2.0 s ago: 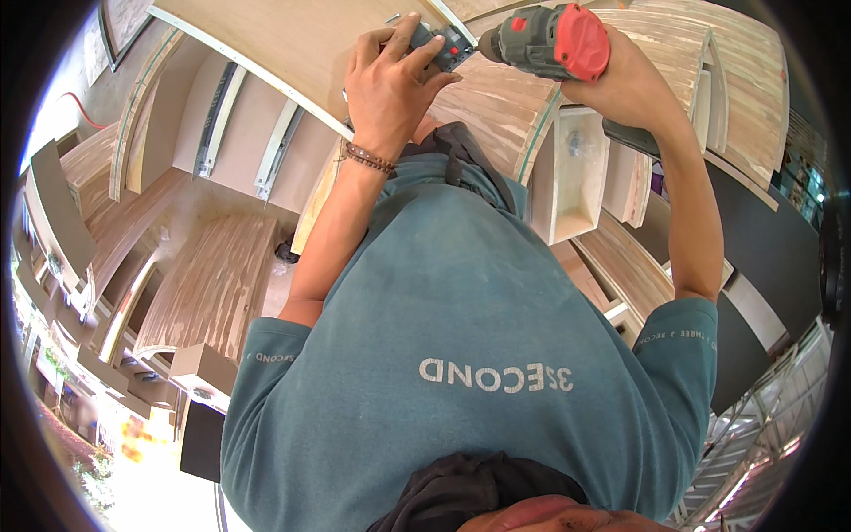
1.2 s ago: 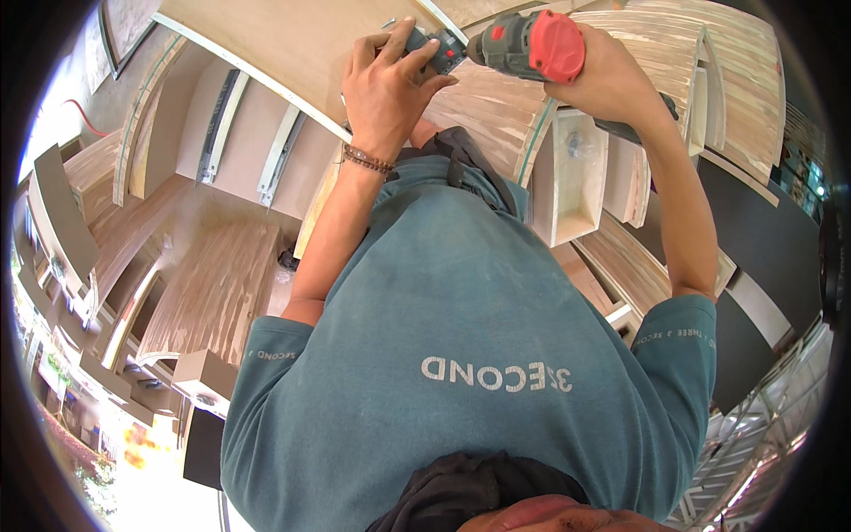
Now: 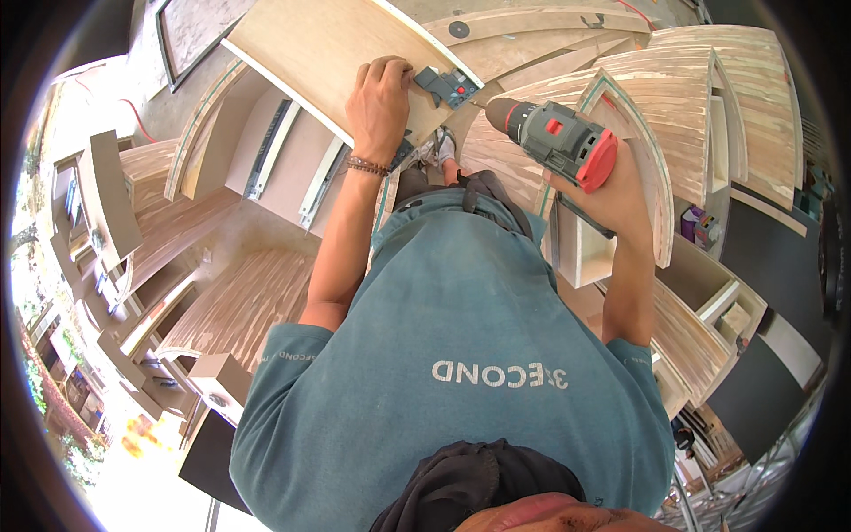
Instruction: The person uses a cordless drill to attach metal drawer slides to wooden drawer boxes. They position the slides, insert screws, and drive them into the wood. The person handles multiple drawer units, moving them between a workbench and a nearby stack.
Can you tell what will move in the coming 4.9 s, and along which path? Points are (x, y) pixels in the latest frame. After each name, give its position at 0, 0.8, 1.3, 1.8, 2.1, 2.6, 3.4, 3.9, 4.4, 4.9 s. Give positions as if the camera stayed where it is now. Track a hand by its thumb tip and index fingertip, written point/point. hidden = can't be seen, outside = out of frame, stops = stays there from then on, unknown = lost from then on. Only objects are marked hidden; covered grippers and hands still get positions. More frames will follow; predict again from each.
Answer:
gray and red cordless drill: (561, 142) (554, 142) (545, 145) (551, 150) (546, 153) (559, 139) (543, 104) (553, 98) (542, 95) (531, 96)
wooden drawer box with gray clips: (339, 64) (339, 64) (339, 64) (339, 64) (339, 64) (339, 64) (351, 87) stops
small metal screw: hidden hidden (439, 103) (453, 107) (455, 110) (451, 97) (466, 102) (470, 101) (467, 101) hidden
left hand: (410, 74)/(407, 68) (433, 93)/(437, 93) (424, 94)/(437, 98) (440, 99)/(451, 103) (441, 100)/(453, 103) (437, 102)/(420, 76) (436, 139)/(434, 93) (436, 139)/(431, 92) (432, 139)/(432, 99) (432, 140)/(433, 103)
right hand: (545, 180)/(560, 125) (526, 180)/(544, 134) (521, 181)/(538, 134) (525, 185)/(543, 142) (524, 189)/(534, 136) (530, 176)/(547, 129) (550, 143)/(557, 114) (556, 139)/(561, 103) (549, 121)/(556, 97) (541, 120)/(546, 95)

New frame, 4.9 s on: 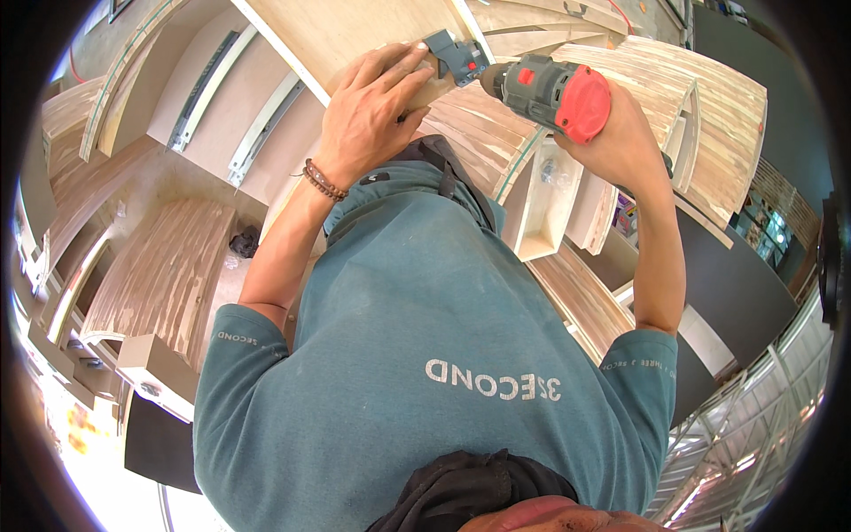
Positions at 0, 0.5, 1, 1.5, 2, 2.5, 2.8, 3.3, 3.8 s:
gray and red cordless drill: (552, 96) (543, 91) (559, 112) (624, 240) (570, 257) (597, 238) (631, 168) (624, 134) (622, 141)
wooden drawer box with gray clips: (354, 29) (345, 30) (332, 5) outside outside (356, 3) (356, 3) (356, 3) outside
left hand: (417, 108)/(433, 69) (414, 104)/(433, 69) (417, 98)/(425, 65) (437, 87)/(442, 35) (444, 77)/(446, 27) (317, 104)/(275, 68) (345, 118)/(296, 82) (346, 160)/(303, 134) (296, 50)/(270, 51)
right hand: (556, 124)/(566, 99) (551, 119)/(562, 85) (554, 119)/(558, 78) (583, 215)/(602, 201) (541, 240)/(561, 231) (572, 209)/(596, 209) (608, 137)/(629, 144) (602, 106)/(617, 110) (476, 81)/(467, 70)

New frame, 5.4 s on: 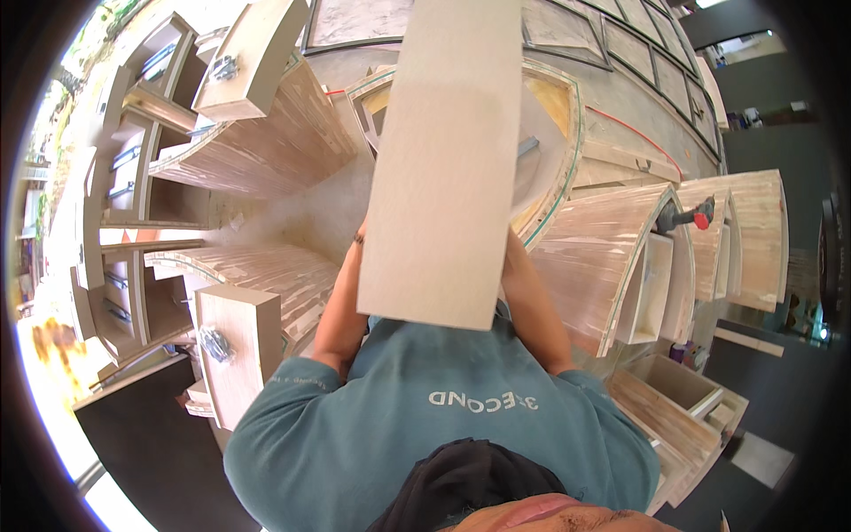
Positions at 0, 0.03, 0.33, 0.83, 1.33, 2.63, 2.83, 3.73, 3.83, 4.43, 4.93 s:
wooden drawer box with gray clips: (443, 166) (439, 170) (393, 186) (447, 166) (451, 162) (474, 162) (480, 159) (479, 154) (476, 153) (462, 146) (462, 146)
left hand: (405, 175)/(416, 157) (400, 187)/(413, 170) (342, 229)/(356, 218) (374, 200)/(367, 190) (401, 200)/(382, 178) (428, 203)/(410, 191) (439, 186)/(423, 181) (427, 194)/(408, 193) (424, 191)/(413, 195) (393, 205)/(383, 210) (418, 232)/(399, 224)
right hand: (465, 185)/(450, 179) (454, 188)/(438, 183) (431, 219)/(420, 215) (455, 199)/(457, 202) (456, 196)/(462, 199) (484, 188)/(494, 193) (490, 179)/(506, 189) (489, 208)/(493, 209) (497, 208)/(498, 208) (641, 277)/(647, 275) (648, 269)/(643, 275)

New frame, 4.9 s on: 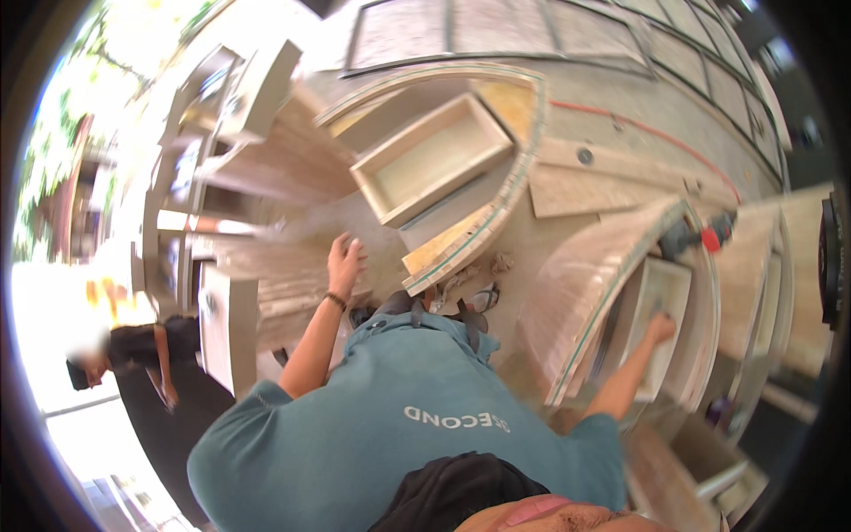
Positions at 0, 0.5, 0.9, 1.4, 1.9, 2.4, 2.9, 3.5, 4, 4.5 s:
gray and red cordless drill: (701, 235) (701, 235) (702, 232) (709, 233) (708, 227) (458, 121) (208, 188) (199, 251) (154, 253) (190, 307)
wooden drawer box with white edges: (229, 326) (229, 326) (229, 326) (229, 326) (229, 326) (229, 326) (229, 326) (229, 326) (229, 326) (266, 330)
small clear bag of screws: (661, 311) (551, 275) (425, 270) (326, 306) (232, 325) (201, 339) (201, 346) (198, 351) (173, 347) (173, 347)
left hand: (357, 242)/(350, 234) (536, 275)/(549, 227) (438, 250)/(444, 248) (323, 280)/(332, 276) (227, 308)/(235, 313) (208, 326)/(211, 336) (218, 332)/(212, 345) (225, 358)/(228, 393) (252, 344)/(274, 371) (257, 325)/(265, 334)
right hand: (668, 309)/(663, 316) (558, 284)/(556, 279) (655, 237)/(679, 257) (695, 206)/(701, 217) (707, 212)/(726, 206) (455, 100)/(452, 88) (209, 183)/(211, 167) (232, 260)/(237, 249) (187, 252)/(187, 244) (220, 311)/(214, 305)

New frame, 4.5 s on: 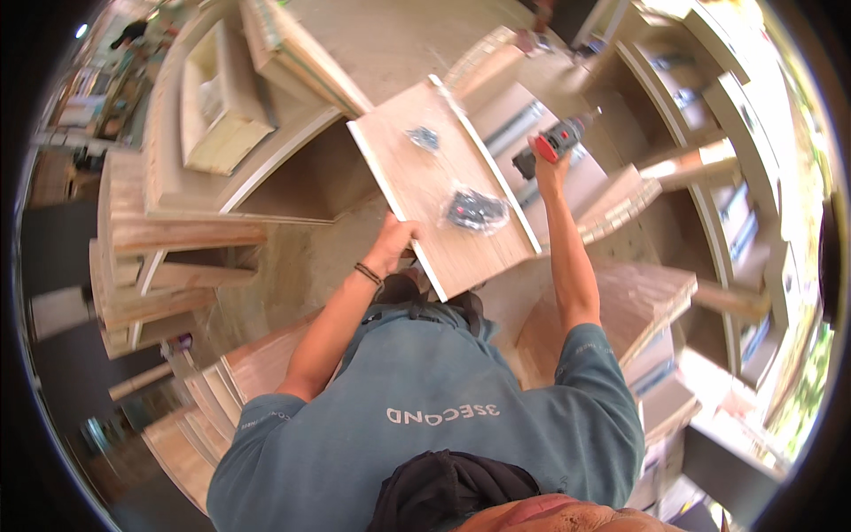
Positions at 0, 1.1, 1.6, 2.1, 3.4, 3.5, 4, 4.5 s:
gray and red cordless drill: (555, 144) (530, 144) stops
wooden drawer box with white edges: (445, 189) (451, 183) (438, 175) (435, 193) (470, 199) (463, 200) (452, 199) (452, 199)
small clear bag of screws: (423, 137) (423, 137) (423, 137) (423, 137) (423, 137) (423, 137) (423, 137) (437, 247)
clear bag of gray drawer clips: (475, 210) (475, 210) (475, 210) (475, 210) (475, 210) (475, 210) (406, 163) (410, 164)
left hand: (419, 233)/(418, 211) (415, 207)/(417, 208) (382, 178)/(393, 171) (418, 140)/(441, 140) (496, 156)/(498, 160) (488, 159)/(499, 162) (417, 168)/(433, 150) (413, 230)/(440, 217)
right hand: (533, 144)/(553, 139) (499, 158)/(482, 167) (508, 169)/(491, 167) (535, 271)/(515, 252) (481, 281)/(481, 288) (479, 283)/(482, 289) (485, 263)/(507, 256) (430, 240)/(459, 222)

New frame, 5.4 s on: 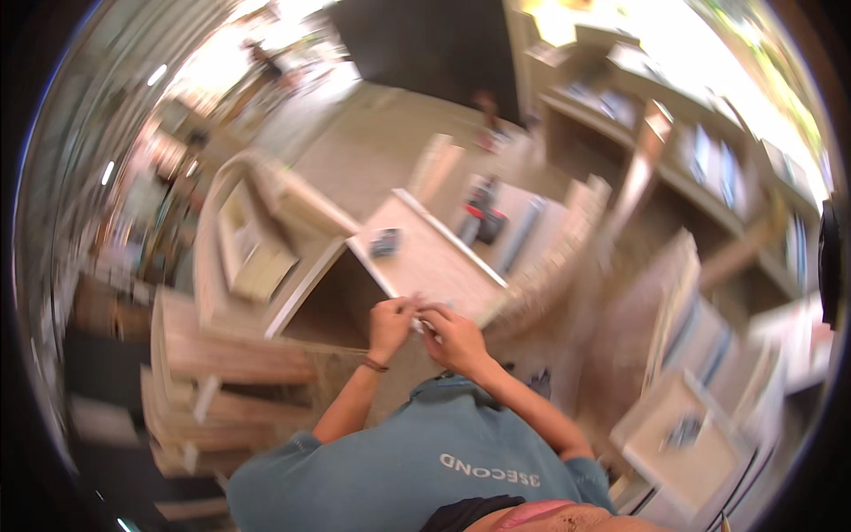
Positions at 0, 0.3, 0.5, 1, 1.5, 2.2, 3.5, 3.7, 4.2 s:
small clear bag of screws: (419, 319) (412, 307) (418, 298) (419, 295) (423, 282) (414, 311) (440, 308) (442, 304) (416, 313)
left hand: (417, 297)/(415, 311) (424, 293)/(423, 312) (432, 294)/(434, 305) (427, 284)/(425, 292) (398, 263)/(390, 277) (442, 309)/(435, 317) (443, 310)/(447, 308) (446, 310)/(452, 306) (435, 317)/(441, 303)
right hand: (424, 330)/(420, 318) (431, 317)/(429, 310) (443, 306)/(447, 306) (507, 324)/(508, 313) (564, 460)/(560, 462) (512, 342)/(514, 343) (569, 406)/(568, 415) (517, 344)/(520, 345) (442, 319)/(449, 316)

